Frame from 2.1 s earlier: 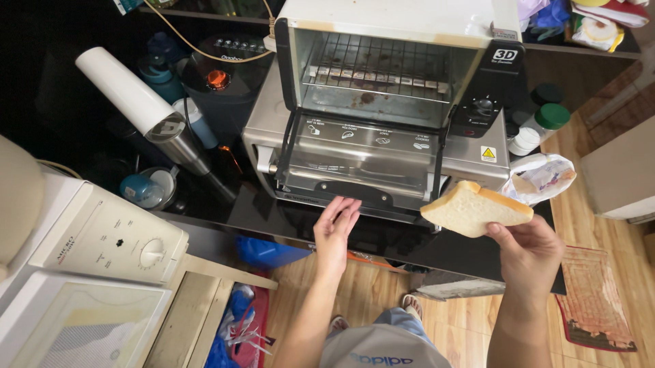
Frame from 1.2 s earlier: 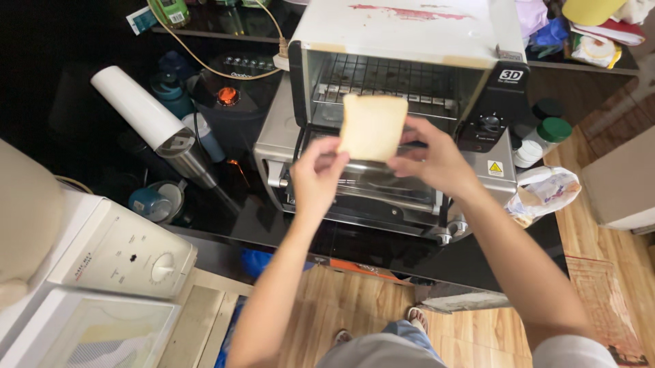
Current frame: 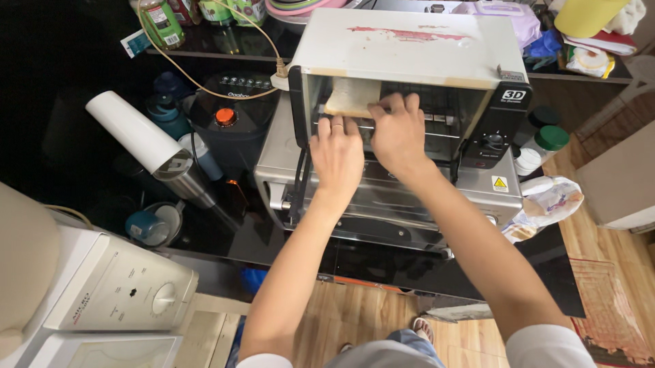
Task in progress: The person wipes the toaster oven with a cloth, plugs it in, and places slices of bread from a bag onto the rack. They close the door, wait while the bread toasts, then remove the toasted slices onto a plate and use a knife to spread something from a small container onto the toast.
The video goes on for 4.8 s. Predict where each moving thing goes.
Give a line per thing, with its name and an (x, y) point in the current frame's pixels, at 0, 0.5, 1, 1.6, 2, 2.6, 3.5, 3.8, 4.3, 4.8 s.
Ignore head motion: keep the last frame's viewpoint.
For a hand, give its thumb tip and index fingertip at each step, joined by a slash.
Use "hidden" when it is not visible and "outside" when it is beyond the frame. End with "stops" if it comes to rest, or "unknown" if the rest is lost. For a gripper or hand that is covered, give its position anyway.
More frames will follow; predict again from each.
white bread slice: hidden hidden hidden hidden hidden (570, 211) (584, 187) (492, 162) (445, 104) (431, 105)
plastic bread bag: (543, 205) (543, 205) (543, 205) (530, 217) (524, 216) (541, 213) stops
left hand: (348, 132)/(344, 118) (358, 137)/(345, 113) (500, 234)/(506, 210) (546, 262)/(543, 238) (543, 261)/(546, 238) (547, 238)/(539, 218) (522, 237)/(514, 228) (441, 190)/(433, 181) (406, 111)/(403, 105) (403, 110)/(399, 108)
right hand: (384, 125)/(371, 107) (379, 134)/(373, 111) (563, 197)/(566, 182) (526, 224)/(521, 221) (514, 219)/(508, 206) (564, 214)/(556, 205) (570, 217)/(588, 197) (492, 193)/(490, 167) (450, 135)/(446, 107) (434, 129)/(433, 115)

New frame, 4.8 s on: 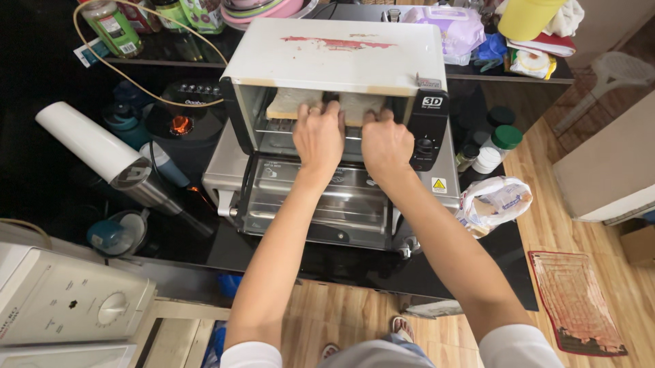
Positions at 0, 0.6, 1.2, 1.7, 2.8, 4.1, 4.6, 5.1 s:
glass toaster oven door: (322, 202) (322, 202) (324, 199) (321, 173) (327, 127) (317, 130) stops
plastic bread bag: (494, 204) (494, 204) (494, 204) (494, 204) (494, 204) (492, 209) (514, 196) (554, 197)
left hand: (339, 112)/(335, 111) (230, 245)/(234, 244) (289, 231)/(278, 216) (275, 177)/(266, 167) (285, 92)/(279, 96) (472, 220)/(464, 219) (491, 189)/(486, 195) (560, 184)/(549, 185)
right hand: (375, 130)/(374, 116) (413, 237)/(415, 230) (387, 245)/(387, 229) (353, 206)/(352, 188) (347, 157)/(341, 149) (523, 212)/(515, 212) (550, 192)/(547, 196) (507, 218)/(527, 185)

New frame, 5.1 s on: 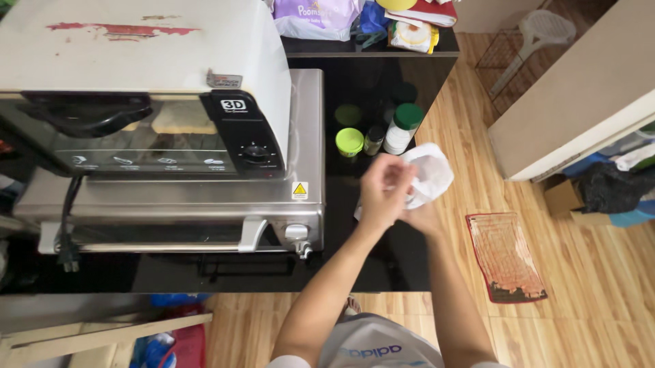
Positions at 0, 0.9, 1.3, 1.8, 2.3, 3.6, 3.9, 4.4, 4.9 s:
plastic bread bag: (420, 180) (386, 238) (378, 221) (397, 215) (401, 210) (392, 204) (376, 207) (375, 213) (381, 221)
small yellow bread clip: hidden (393, 168) (393, 168) (393, 168) (393, 168) (393, 168) (393, 168) (382, 186) (371, 205)
left hand: (414, 169)/(406, 170) (391, 241)/(380, 220) (381, 214)/(379, 211) (397, 201)/(388, 187) (379, 186)/(379, 186) (366, 180)/(372, 192) (364, 189)/(365, 196) (363, 189)/(366, 194) (370, 192)/(364, 193)
right hand: (389, 202)/(407, 166) (404, 208)/(420, 219) (472, 174)/(468, 158) (401, 209)/(376, 239) (423, 204)/(399, 195) (403, 224)/(404, 214) (403, 197)/(403, 192) (389, 175)/(386, 168) (375, 206)/(373, 205)

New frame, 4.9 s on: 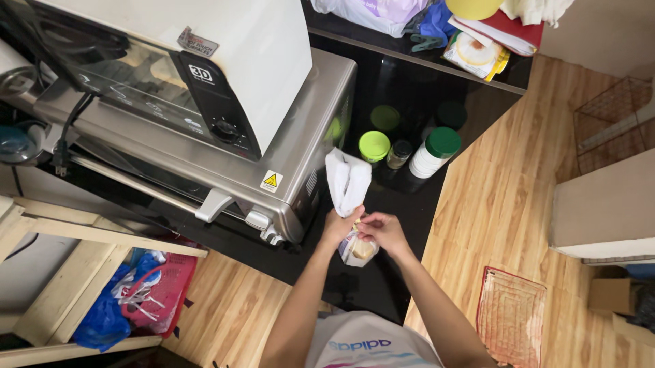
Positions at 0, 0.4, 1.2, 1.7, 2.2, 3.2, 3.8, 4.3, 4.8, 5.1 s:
plastic bread bag: (356, 243) (355, 245) (345, 247) (361, 259) (370, 258) (370, 205) (361, 177) (355, 179) stops
left hand: (361, 210)/(358, 208) (355, 216)/(355, 212) (350, 233)/(355, 228) (358, 241)/(363, 234) (374, 243)/(376, 231) (382, 210)/(345, 185) (361, 198)/(353, 179) (359, 215)/(355, 199) (309, 264)/(309, 261) (236, 274)/(235, 269)
right hand: (361, 226)/(361, 224) (363, 224)/(364, 224) (363, 226)/(363, 225) (366, 224)/(363, 223) (379, 277)/(385, 238) (394, 221)/(376, 205) (370, 191)/(372, 196) (372, 195)/(388, 192) (316, 210)/(319, 208) (232, 158)/(234, 159)

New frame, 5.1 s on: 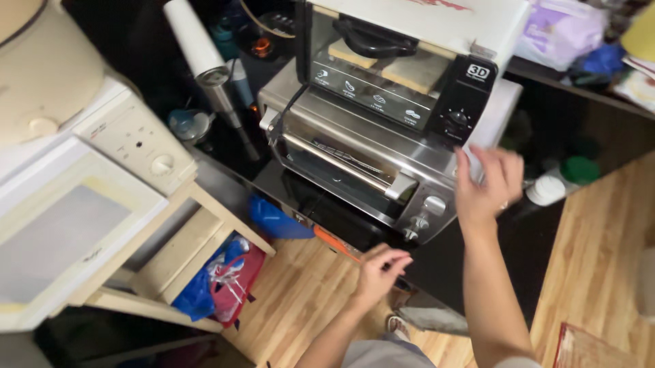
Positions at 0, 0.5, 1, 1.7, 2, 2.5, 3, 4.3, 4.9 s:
black toaster timer knob: (457, 120) (455, 121) (463, 121) (474, 111) stops
left hand: (408, 259)/(407, 255) (350, 252)/(348, 246) (340, 250)/(339, 244) (317, 244)/(329, 235) (322, 260)/(323, 232) (255, 278)/(240, 256) (256, 295)/(251, 271) outside outside
right hand: (459, 153)/(473, 152) (444, 127)/(459, 130) (452, 119)/(457, 137) (341, 242)/(351, 216) (331, 258)/(331, 233) (262, 283)/(252, 260) (256, 283)/(241, 268) outside/(159, 358) outside

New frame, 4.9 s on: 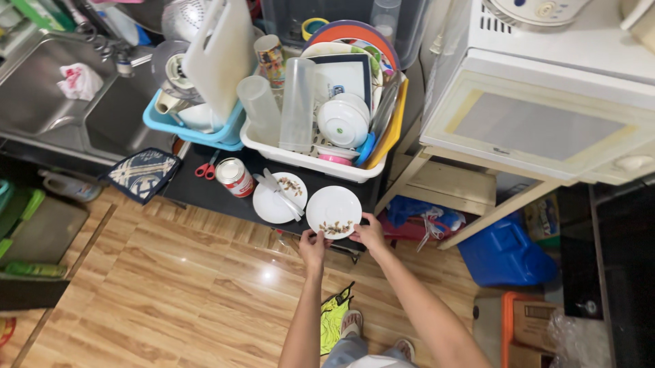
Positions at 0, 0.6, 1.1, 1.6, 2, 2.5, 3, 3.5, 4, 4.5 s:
white floral plate: (334, 212) (411, 227) (559, 342) outside outside outside outside outside outside hidden
left hand: (321, 225)/(319, 226) (380, 240)/(378, 237) (492, 315)/(491, 312) outside outside outside outside outside (427, 242)/(424, 241) (309, 226)/(305, 224)
right hand: (351, 221)/(356, 209) (422, 246)/(428, 239) outside outside outside outside outside outside (467, 269)/(473, 267) (335, 220)/(338, 219)

